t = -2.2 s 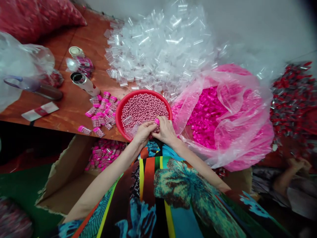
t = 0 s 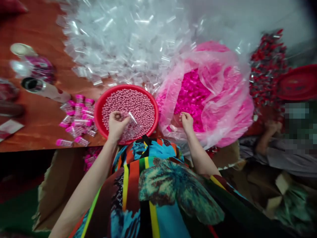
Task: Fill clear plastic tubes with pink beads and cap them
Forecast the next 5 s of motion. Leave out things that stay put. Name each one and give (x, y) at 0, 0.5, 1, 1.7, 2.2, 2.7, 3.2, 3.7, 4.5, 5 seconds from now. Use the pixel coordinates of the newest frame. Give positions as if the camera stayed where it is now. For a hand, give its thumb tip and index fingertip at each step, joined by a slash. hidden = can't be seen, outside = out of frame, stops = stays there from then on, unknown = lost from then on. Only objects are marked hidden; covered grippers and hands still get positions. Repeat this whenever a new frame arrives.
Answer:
clear plastic tube: (133, 118) (137, 118) (139, 118) (127, 120) (127, 121) (125, 121) (122, 123) (124, 122) (128, 121) (129, 120)
pink plastic cap: hidden hidden hidden (130, 122) (130, 124) (126, 124) (123, 127) (130, 125) (116, 124) hidden
left hand: (131, 118)/(122, 114) (139, 117)/(135, 114) (144, 119)/(141, 114) (129, 126)/(128, 119) (122, 128)/(126, 125) (126, 127)/(128, 123) (125, 127)/(125, 123) (130, 129)/(129, 125) (118, 125)/(119, 124) (112, 121)/(115, 113)
right hand: (181, 114)/(179, 113) (169, 125)/(169, 125) unknown

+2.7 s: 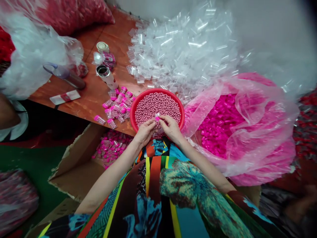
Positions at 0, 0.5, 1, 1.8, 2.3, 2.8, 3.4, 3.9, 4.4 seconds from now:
clear plastic tube: (157, 117) (157, 117) (158, 117) (158, 118) (156, 118) (163, 121) hidden hidden hidden
pink plastic cap: (157, 120) (157, 121) (161, 121) (149, 117) hidden hidden hidden hidden hidden
left hand: (158, 122)/(158, 119) (159, 121)/(157, 118) (162, 124)/(160, 121) (152, 118)/(151, 118) (144, 114)/(148, 107) (149, 121)/(150, 120) (151, 111)/(151, 112) (159, 116)/(160, 115) (169, 118)/(164, 114)
right hand: (159, 120)/(156, 118) (161, 125)/(153, 119) (160, 126)/(159, 121) (156, 130)/(159, 115) (158, 123)/(159, 121) (161, 122)/(161, 119) (160, 121)/(159, 119) (167, 122)/(164, 121) (175, 115)/(170, 112)

